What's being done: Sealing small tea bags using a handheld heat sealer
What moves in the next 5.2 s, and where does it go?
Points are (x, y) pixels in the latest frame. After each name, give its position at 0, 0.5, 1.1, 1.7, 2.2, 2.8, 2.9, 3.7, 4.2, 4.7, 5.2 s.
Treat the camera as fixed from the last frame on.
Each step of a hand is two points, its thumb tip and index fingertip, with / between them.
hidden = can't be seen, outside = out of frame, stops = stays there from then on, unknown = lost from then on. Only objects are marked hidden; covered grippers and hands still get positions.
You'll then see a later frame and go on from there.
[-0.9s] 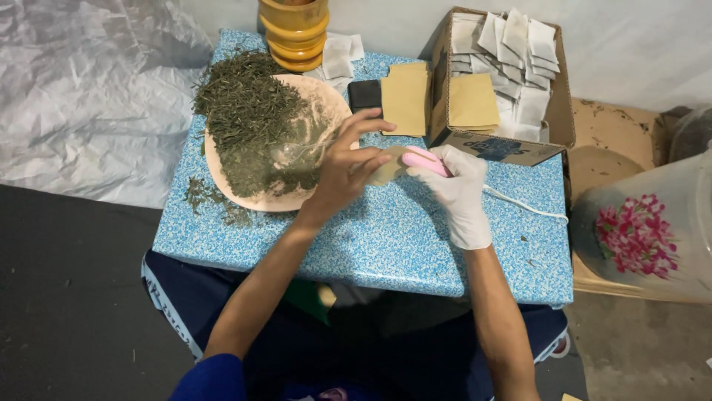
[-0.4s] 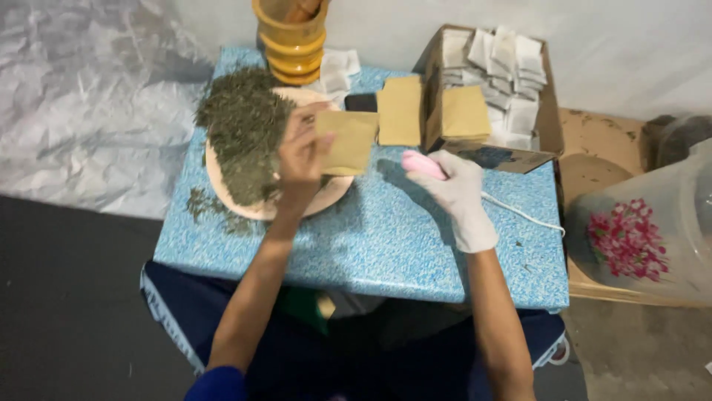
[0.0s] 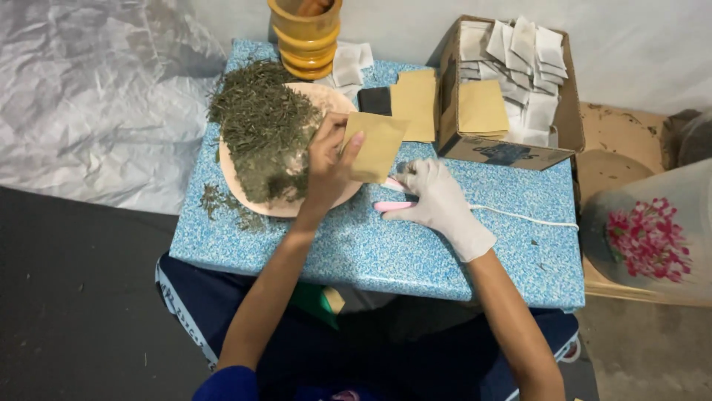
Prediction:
pink handheld heat sealer: (398, 198) (418, 199) stops
tan paper pouch: (373, 147) (381, 152) (497, 101) (483, 93) stops
white tea bag: hidden hidden hidden hidden hidden hidden hidden hidden (562, 90) (580, 79) (449, 152)
left hand: (364, 135)/(368, 141) (372, 140)/(364, 161) (483, 118)/(456, 58) (475, 119)/(471, 111) (545, 125)/(547, 106) (527, 145)/(531, 110) (526, 142)/(528, 115) (535, 132)/(533, 124) (544, 115)/(556, 115) (547, 110)/(562, 89) (426, 172)/(443, 165)
right hand: (382, 219)/(395, 178) (402, 187)/(421, 177) (522, 120)/(524, 100) (481, 112)/(490, 90) (576, 108)/(567, 108) (554, 106)/(547, 122) (554, 107)/(549, 125) (560, 106)/(555, 109) (559, 111)/(571, 100) (574, 112)/(577, 103) (473, 151)/(494, 119)

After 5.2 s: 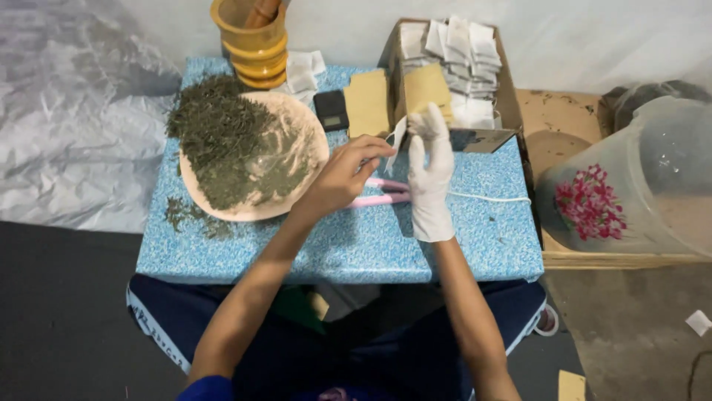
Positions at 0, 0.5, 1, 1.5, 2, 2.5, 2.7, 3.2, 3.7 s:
pink handheld heat sealer: (380, 194) (380, 194) (380, 194) (380, 194) (370, 189) (369, 189) (371, 183) (409, 146) (384, 147)
white tea bag: (397, 140) (380, 161) (374, 162) (361, 137) (357, 135) (355, 136) (349, 130) (356, 136) (371, 137)
left hand: (379, 161)/(394, 153) (364, 164)/(378, 166) (377, 161)/(372, 153) (357, 137)/(350, 136) (354, 137)/(345, 137) (345, 130)/(341, 134) (341, 127)/(338, 131) (345, 134)/(344, 134) (359, 143)/(358, 140)
right hand: (420, 137)/(433, 105) (390, 154)/(386, 125) (384, 155)/(389, 125) (400, 160)/(395, 121) (358, 202)/(369, 161) (358, 207)/(370, 170) (363, 198)/(375, 168) (388, 165)/(415, 123) (363, 164)/(390, 138)

